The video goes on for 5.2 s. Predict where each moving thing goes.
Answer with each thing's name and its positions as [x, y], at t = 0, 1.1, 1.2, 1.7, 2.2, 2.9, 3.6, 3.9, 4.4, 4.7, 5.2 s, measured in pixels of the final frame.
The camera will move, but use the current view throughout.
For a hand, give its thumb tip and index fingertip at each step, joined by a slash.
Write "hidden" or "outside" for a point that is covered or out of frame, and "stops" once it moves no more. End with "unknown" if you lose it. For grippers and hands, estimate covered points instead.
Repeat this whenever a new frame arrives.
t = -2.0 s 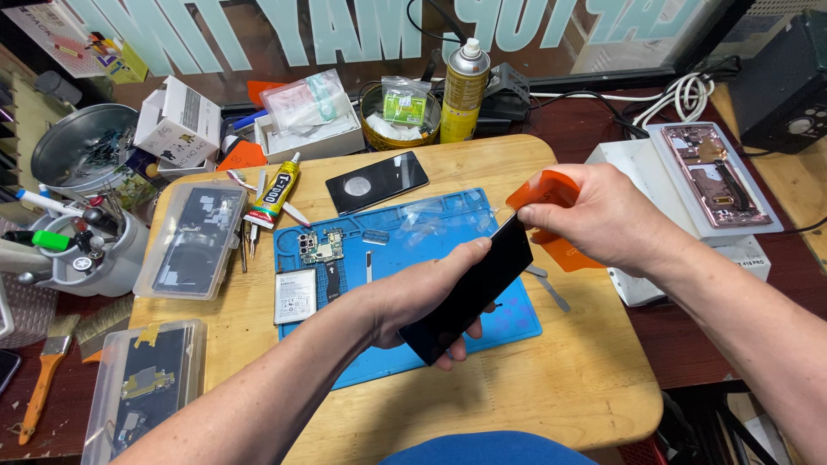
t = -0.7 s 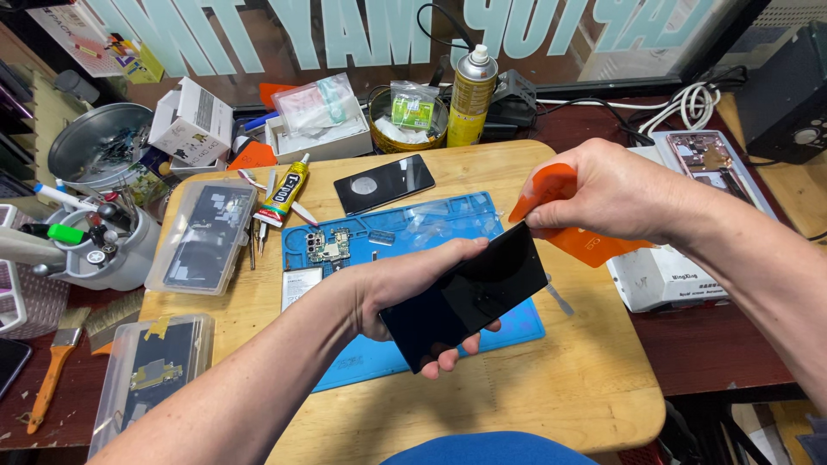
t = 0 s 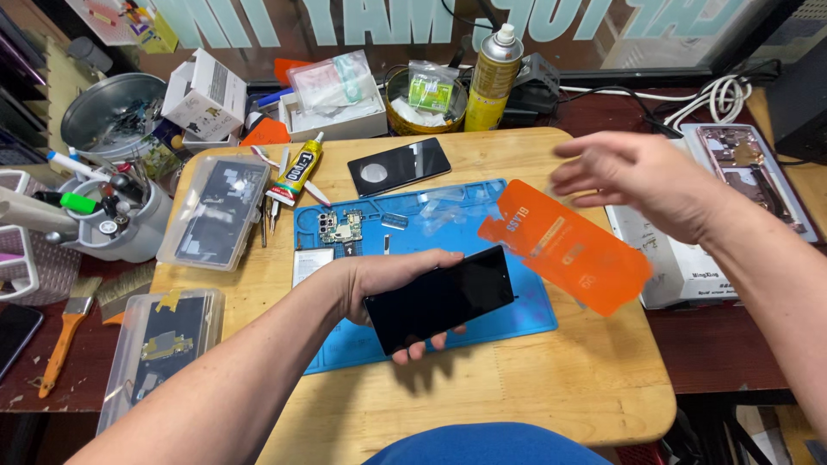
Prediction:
black phone screen assembly: [439, 301] [432, 291] [432, 290] [433, 291] [433, 290] [434, 289] [450, 282] [452, 281] [454, 271] stops
orange plastic sheet: [565, 248] [514, 224] [514, 224] [514, 224] [514, 224] [514, 224] [535, 187] [536, 184] [564, 258] [560, 254] [543, 231]
small clear squeeze bottle: hidden [538, 239] [536, 241] [531, 244] [582, 173] [566, 180] stops
left hand: [458, 255]/[455, 330] [448, 247]/[449, 314] [447, 247]/[450, 313] [448, 248]/[449, 314] [446, 245]/[450, 311] [443, 243]/[452, 311] [453, 235]/[478, 304] [454, 232]/[479, 303] [486, 257]/[445, 296] [475, 274]/[453, 290] [477, 274]/[449, 289]
right hand: [582, 163]/[568, 152] [535, 254]/[534, 230] [536, 255]/[534, 232] [527, 257]/[530, 237] [571, 186]/[582, 165] [593, 199]/[605, 180] [558, 175]/[562, 140] [557, 172]/[560, 135] [530, 246]/[527, 231] [524, 244]/[518, 231] [524, 246]/[521, 241]

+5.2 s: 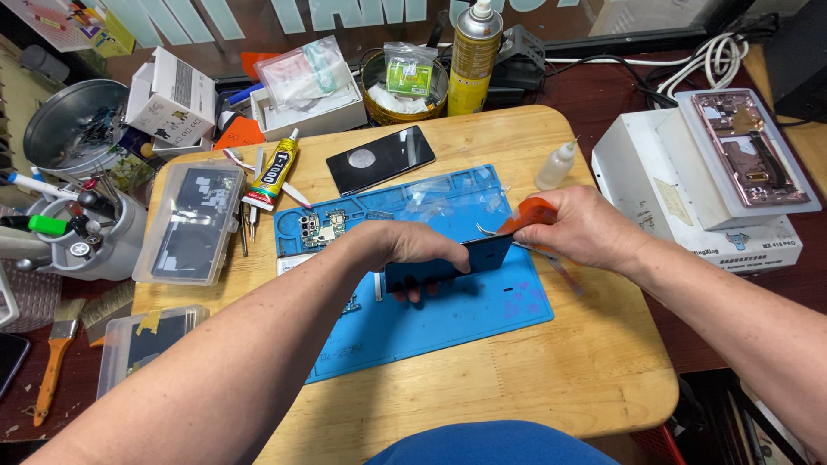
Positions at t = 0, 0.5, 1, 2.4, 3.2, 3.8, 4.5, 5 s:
black phone screen assembly: [448, 267] [451, 269] [460, 260] [444, 253] stops
left hand: [467, 271]/[440, 286] [469, 272]/[444, 285] [442, 272]/[460, 237] [507, 237]/[497, 235] [510, 238]/[502, 236] [499, 232]/[495, 230] [504, 234]/[497, 230] [496, 228]/[487, 227]

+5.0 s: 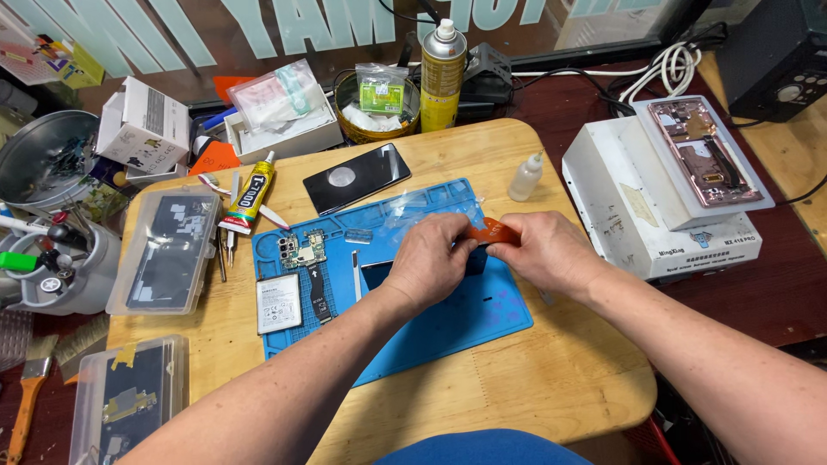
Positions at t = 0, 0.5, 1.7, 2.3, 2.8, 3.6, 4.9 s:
orange plastic sheet: [498, 232] [504, 232] [498, 233] [497, 230] [496, 229] [494, 234] [521, 253]
left hand: [475, 242]/[466, 241] [477, 240]/[468, 241] [479, 241]/[469, 238] [474, 239]/[470, 237] [476, 242]/[468, 239] [473, 245]/[463, 244] [430, 274]/[430, 245]
right hand: [489, 250]/[501, 242] [491, 248]/[496, 245] [489, 250]/[490, 240] [489, 250]/[497, 240] [487, 251]/[488, 242] [485, 252]/[494, 240] [485, 236]/[500, 201]

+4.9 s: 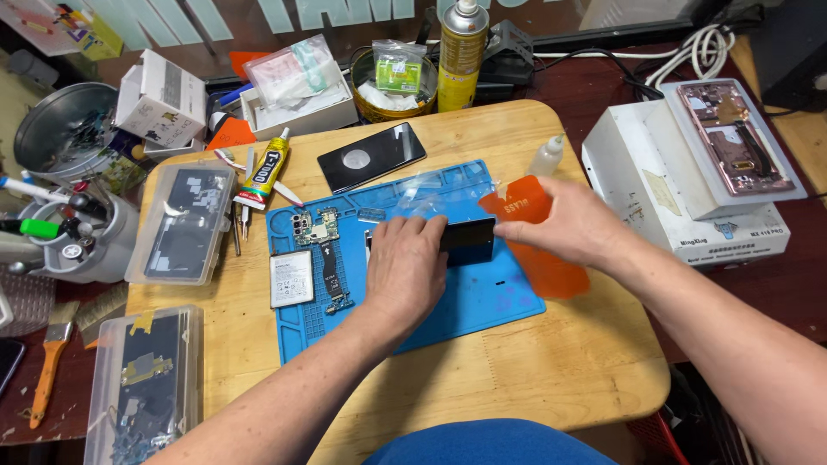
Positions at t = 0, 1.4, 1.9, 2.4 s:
black phone screen assembly: [446, 245] [436, 253] [443, 251] [441, 262]
orange plastic sheet: [536, 239] [534, 268] stops
small razor blade: hidden [363, 215] [356, 200] [504, 129]
left hand: [442, 256]/[444, 227] [425, 298]/[426, 230] [429, 295]/[432, 232] [415, 282]/[426, 245]
right hand: [501, 221]/[517, 186] [381, 216]/[377, 201] [374, 204]/[366, 188] [517, 140]/[518, 135]

